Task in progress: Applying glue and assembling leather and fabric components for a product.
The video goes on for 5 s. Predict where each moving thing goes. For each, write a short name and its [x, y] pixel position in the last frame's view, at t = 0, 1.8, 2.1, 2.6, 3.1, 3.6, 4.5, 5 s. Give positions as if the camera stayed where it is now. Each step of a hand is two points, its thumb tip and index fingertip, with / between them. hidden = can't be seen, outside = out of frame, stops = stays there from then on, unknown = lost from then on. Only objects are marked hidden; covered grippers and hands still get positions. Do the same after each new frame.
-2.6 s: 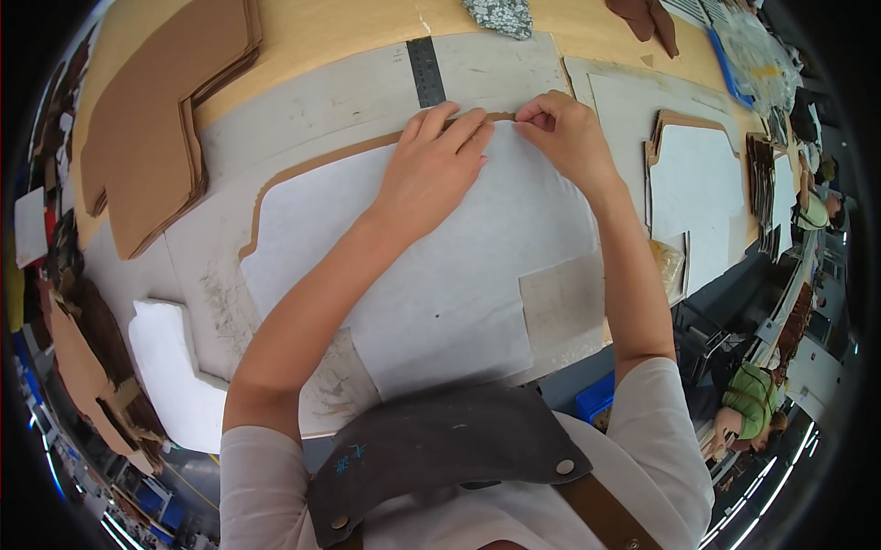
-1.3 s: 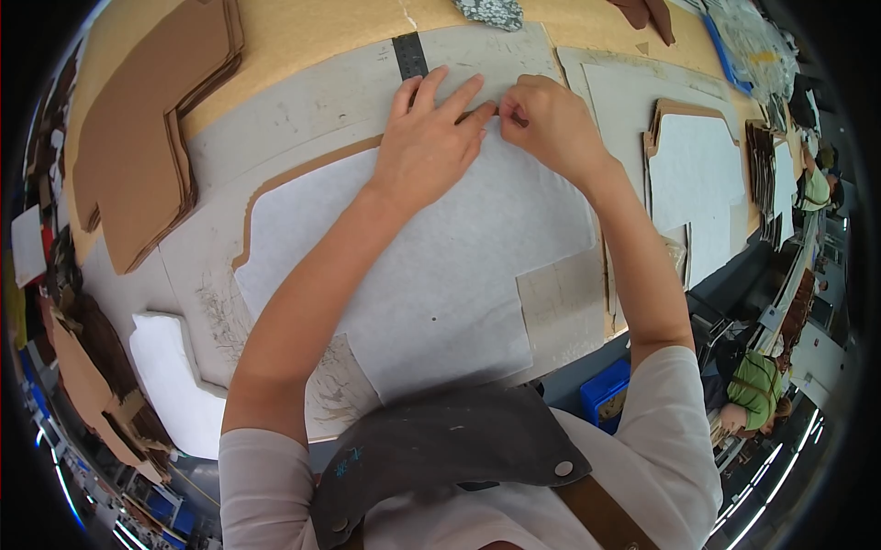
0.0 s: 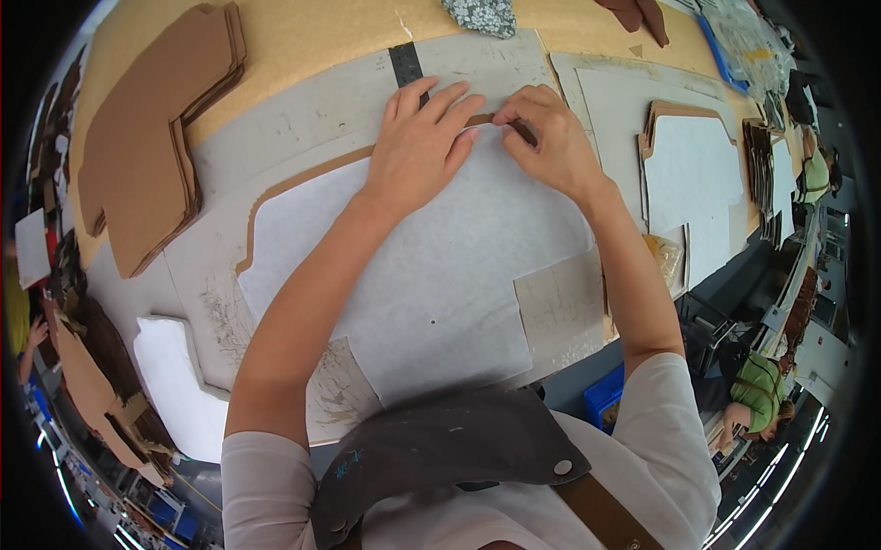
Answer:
white-lined T-shaped leather panel: [427, 250] [426, 253] [426, 253] [425, 252] [427, 249] [415, 248] stops
left hand: [470, 135]/[477, 99] [477, 181]/[482, 146] [486, 180]/[498, 138] unknown
right hand: [512, 133]/[505, 127] [536, 129]/[545, 104] [530, 154]/[546, 130] [543, 157]/[557, 131] [533, 155]/[535, 123] [520, 147]/[520, 118] [546, 127]/[550, 132] [553, 141]/[553, 152]

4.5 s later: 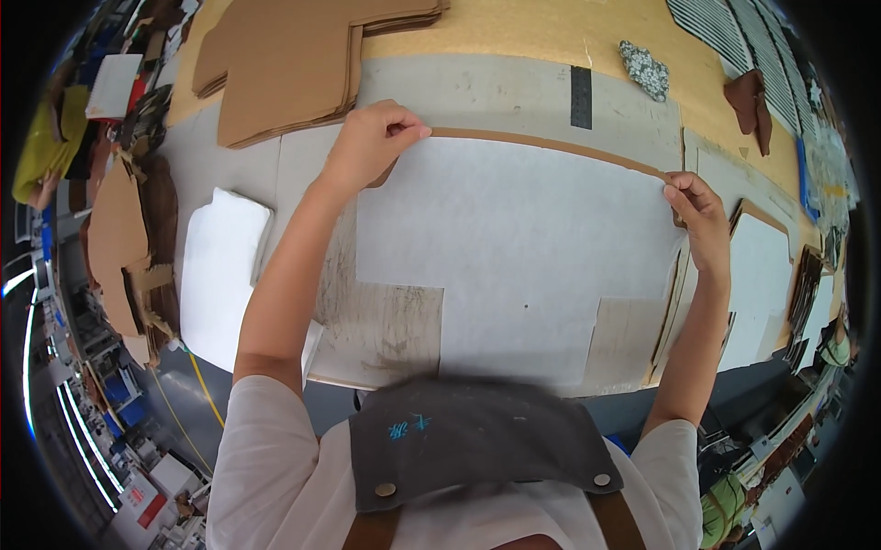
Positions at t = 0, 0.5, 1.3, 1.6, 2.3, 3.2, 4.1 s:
white-lined T-shaped leather panel: [520, 241] [521, 238] [534, 234] [537, 233] [747, 281] [744, 263] [761, 275]
left hand: [420, 133]/[413, 129] [412, 144]/[408, 151] [386, 184]/[378, 184] [372, 217]/[369, 210] [714, 277]/[704, 276] [712, 265]/[695, 265] [713, 255]/[701, 254]
right hand: [664, 185]/[665, 191] [660, 200]/[656, 209] [663, 236]/[663, 243] [647, 270]/[645, 270] [794, 299]/[792, 309] [772, 297]/[766, 298] [716, 349]/[733, 336]

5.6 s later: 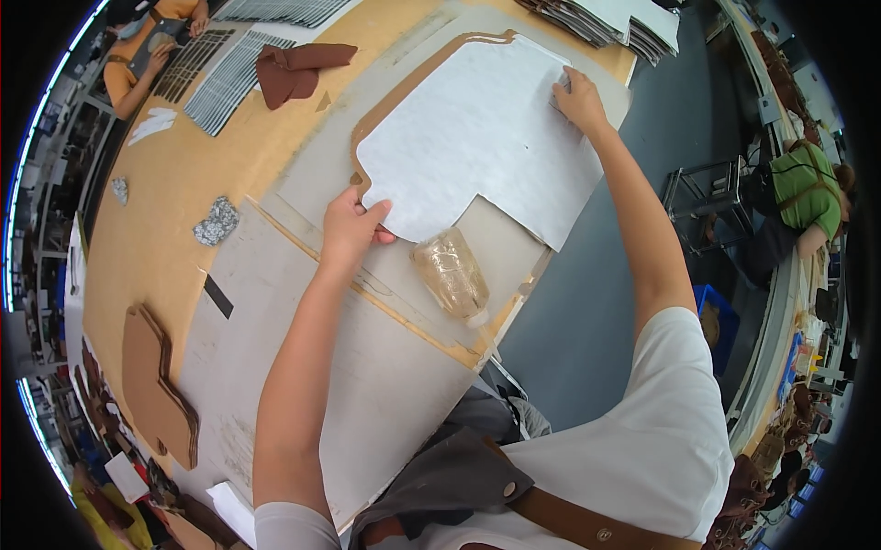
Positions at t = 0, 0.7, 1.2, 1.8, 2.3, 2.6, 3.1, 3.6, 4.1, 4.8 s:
left hand: [389, 202]/[383, 197] [368, 180]/[379, 195] [371, 175]/[374, 184] [379, 199]/[371, 205] [370, 193]/[370, 205] [364, 192]/[370, 202] [345, 182]/[367, 206] [329, 205]/[354, 224] [336, 230]/[358, 246] [313, 338]/[332, 274]
right hand: [549, 86]/[559, 69] [561, 58]/[568, 56] [562, 44]/[567, 46] [556, 65]/[565, 73] [553, 51]/[559, 62] [557, 45]/[561, 56] [555, 57]/[561, 61] [547, 86]/[536, 74] [543, 93]/[532, 81] [360, 299]/[352, 287]

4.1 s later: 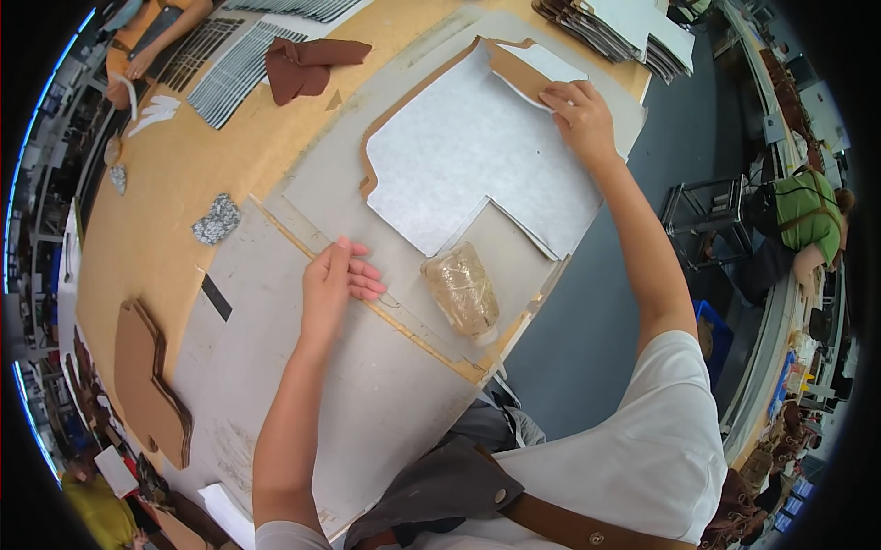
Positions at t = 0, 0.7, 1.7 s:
left hand: [344, 235]/[365, 252] [322, 353]/[342, 285] unknown
right hand: [559, 105]/[549, 93] [371, 312]/[362, 299] [283, 425]/[285, 424]

